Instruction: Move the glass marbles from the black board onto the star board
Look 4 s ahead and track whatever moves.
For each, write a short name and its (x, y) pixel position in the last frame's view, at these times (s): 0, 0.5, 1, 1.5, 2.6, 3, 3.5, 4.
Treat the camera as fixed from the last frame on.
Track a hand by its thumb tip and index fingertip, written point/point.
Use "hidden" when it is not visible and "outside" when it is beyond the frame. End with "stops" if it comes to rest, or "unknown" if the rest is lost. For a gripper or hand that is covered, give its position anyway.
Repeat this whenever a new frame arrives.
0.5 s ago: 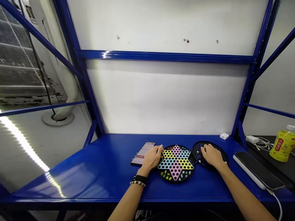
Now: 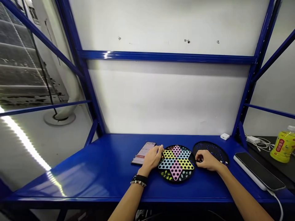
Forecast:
glass marble: (201, 160) (200, 147) hidden hidden hidden hidden hidden hidden
pale glass marble: hidden hidden hidden hidden (204, 147) (180, 174) hidden hidden
right hand: (198, 163)/(196, 161) (201, 146)/(198, 151) (192, 159)/(192, 162) (188, 160)/(191, 164) (204, 146)/(207, 156) (181, 171)/(182, 174) (177, 176)/(180, 174) (179, 173)/(184, 177)

